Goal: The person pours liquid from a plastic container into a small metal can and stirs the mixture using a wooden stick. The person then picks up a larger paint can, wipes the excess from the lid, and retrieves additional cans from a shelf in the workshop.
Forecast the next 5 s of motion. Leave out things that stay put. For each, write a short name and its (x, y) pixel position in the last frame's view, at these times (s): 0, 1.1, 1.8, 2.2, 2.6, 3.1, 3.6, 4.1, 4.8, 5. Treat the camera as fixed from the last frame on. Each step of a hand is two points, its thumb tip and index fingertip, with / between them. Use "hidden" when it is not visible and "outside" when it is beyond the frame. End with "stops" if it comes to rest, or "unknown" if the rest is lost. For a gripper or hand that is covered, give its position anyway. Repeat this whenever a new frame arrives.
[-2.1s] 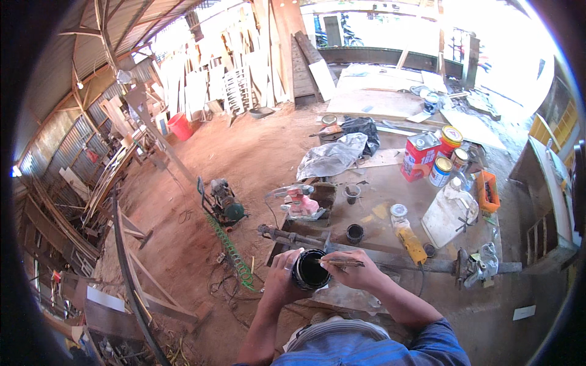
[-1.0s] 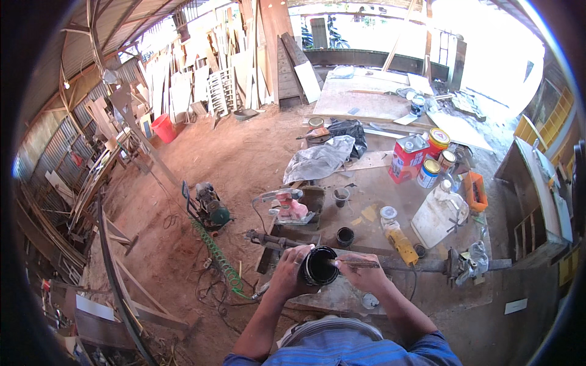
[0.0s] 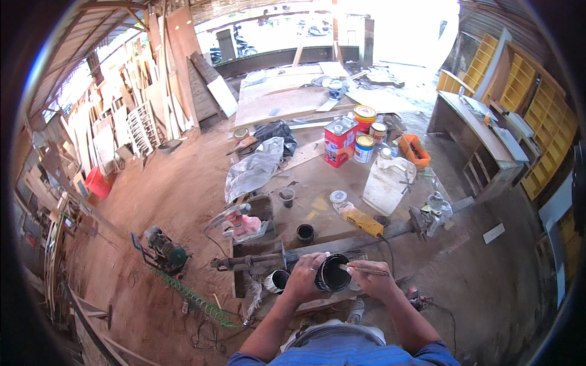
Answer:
small metal can of black paint: (333, 273) (378, 287) (420, 274) (428, 274) (429, 276) (428, 276) (425, 277) (394, 276) (364, 275) (357, 272)
wooden stirring stick: (364, 270) (411, 294) (449, 297) (456, 296) (448, 302) (455, 299) (441, 303) (417, 298) (402, 275) (400, 272)
left hand: (330, 290)/(327, 253) (368, 303)/(378, 266) (413, 290)/(428, 259) (419, 291)/(437, 261) (419, 294)/(439, 263) (418, 292)/(436, 257) (416, 297)/(431, 258) (387, 291)/(400, 256) (354, 294)/(369, 256) (349, 286)/(367, 257)
right hand: (351, 269)/(350, 265) (398, 292)/(397, 288) (440, 294)/(440, 288) (450, 290)/(451, 282) (440, 299)/(446, 287) (448, 293)/(454, 283) (436, 302)/(440, 287) (411, 290)/(414, 283) (391, 272)/(389, 271) (387, 273)/(384, 270)

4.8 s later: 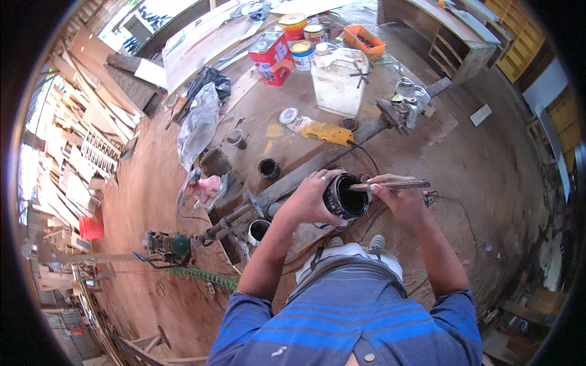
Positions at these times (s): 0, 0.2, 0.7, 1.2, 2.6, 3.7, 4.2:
wooden stirring stick: (389, 186) (385, 184) (388, 181) (384, 200) (381, 226) (389, 218) (391, 210)
left hand: (340, 222)/(344, 172) (330, 216)/(341, 173) (333, 216)/(344, 172) (329, 228)/(342, 178) (357, 217)/(345, 181) (358, 212)/(351, 175) (357, 212)/(350, 176)
right hand: (375, 186)/(373, 184) (369, 188)/(366, 185) (370, 182)/(366, 189) (365, 205)/(362, 192) (376, 226)/(371, 210) (380, 217)/(375, 204) (379, 208)/(375, 202)

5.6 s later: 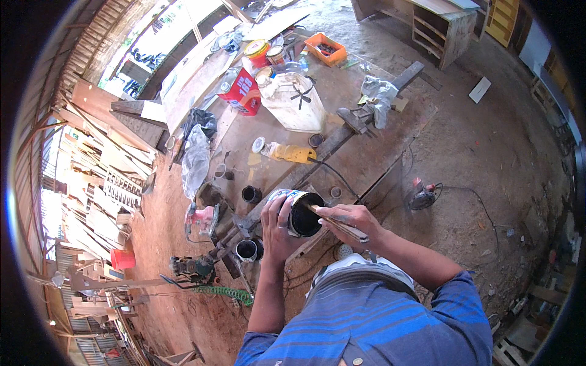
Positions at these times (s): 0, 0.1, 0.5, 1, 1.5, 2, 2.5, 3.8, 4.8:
small metal can of black paint: (300, 212) (300, 213) (299, 211) (301, 211) (299, 211) (291, 215) (277, 223) (249, 239) (252, 232)
wooden stirring stick: (339, 223) (336, 226) (337, 230) (340, 220) (335, 231) (336, 220) (319, 234) (288, 240) (282, 245)
left hand: (313, 228)/(292, 198) (313, 229)/(291, 198) (312, 228)/(289, 198) (312, 228)/(292, 197) (312, 228)/(291, 196) (310, 229)/(288, 199) (303, 234)/(279, 205) (277, 247)/(249, 225) (277, 244)/(253, 217)
right hand: (325, 223)/(319, 209) (327, 226)/(315, 213) (323, 232)/(317, 222) (326, 219)/(323, 209) (325, 230)/(322, 221) (327, 219)/(326, 216) (316, 233)/(306, 225) (282, 247)/(280, 241) (285, 249)/(274, 239)

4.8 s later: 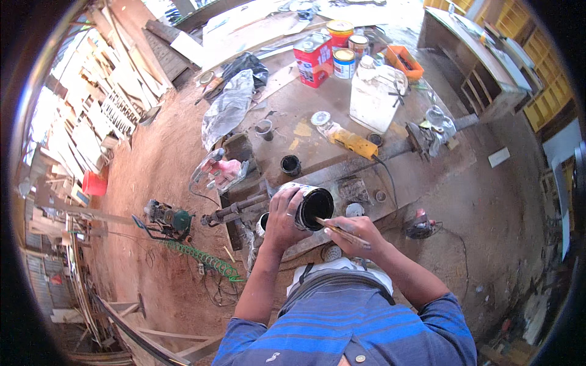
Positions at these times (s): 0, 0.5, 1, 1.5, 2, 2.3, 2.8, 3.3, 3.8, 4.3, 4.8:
small metal can of black paint: (310, 207) (319, 200) (326, 207) (321, 213) (323, 212) (323, 212) (323, 212) hidden hidden hidden hidden
wooden stirring stick: (343, 232) (354, 218) (360, 197) (336, 201) (330, 198) (330, 198) hidden hidden hidden hidden hidden
left hand: (312, 227)/(305, 190) (316, 220)/(309, 182) (329, 224)/(307, 192) (338, 228)/(310, 206) (332, 249)/(310, 235) (357, 260)/(359, 246) (475, 291)/(490, 281) (503, 297)/(515, 297) (544, 272)/(559, 265) unknown
right hand: (331, 236)/(324, 222) (337, 215)/(336, 207) (344, 203)/(346, 196) (326, 211)/(328, 204) (374, 230)/(378, 216) (413, 256)/(417, 250) (470, 300)/(471, 296) (514, 299)/(522, 292) (550, 270)/(554, 271) (561, 267)/(564, 267) unknown

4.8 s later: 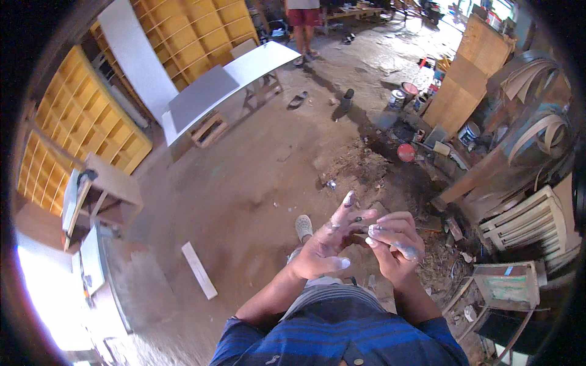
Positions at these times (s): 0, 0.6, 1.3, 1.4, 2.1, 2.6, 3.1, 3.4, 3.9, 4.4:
left hand: (347, 265)/(347, 191) (315, 98)/(341, 109) (326, 59)/(335, 69) (331, 57)/(339, 69) (373, 34)/(375, 42) (392, 25)/(396, 27) (408, 29)/(409, 29) (408, 23)/(409, 23) (409, 37)/(409, 40) (404, 46)/(402, 47)
right hand: (368, 240)/(372, 235) (357, 111)/(360, 105) (360, 61)/(363, 59) (358, 56)/(362, 55) (383, 37)/(387, 37) (397, 21)/(400, 20) (405, 19)/(413, 21) (403, 15)/(416, 17) (446, 29)/(458, 30) (479, 23)/(485, 16)

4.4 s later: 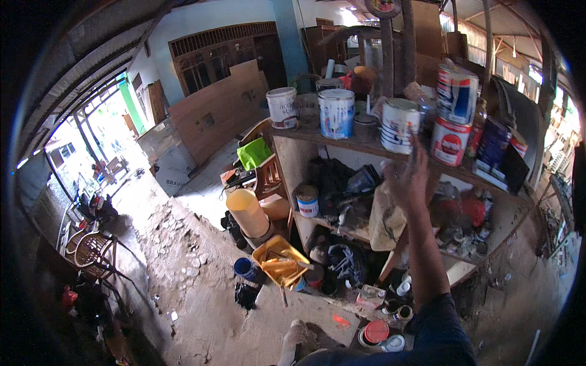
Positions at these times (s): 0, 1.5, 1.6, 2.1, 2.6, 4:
left hand: (281, 354)/(280, 356) (337, 120)/(334, 86) (336, 120)/(332, 85) (317, 119)/(313, 102) (317, 108)/(313, 93) (294, 247)/(302, 235)
right hand: (385, 165)/(411, 132) (382, 131)/(406, 110) (380, 131)/(403, 109) (375, 137)/(391, 112) (358, 274)/(371, 253) (320, 336)/(350, 329)

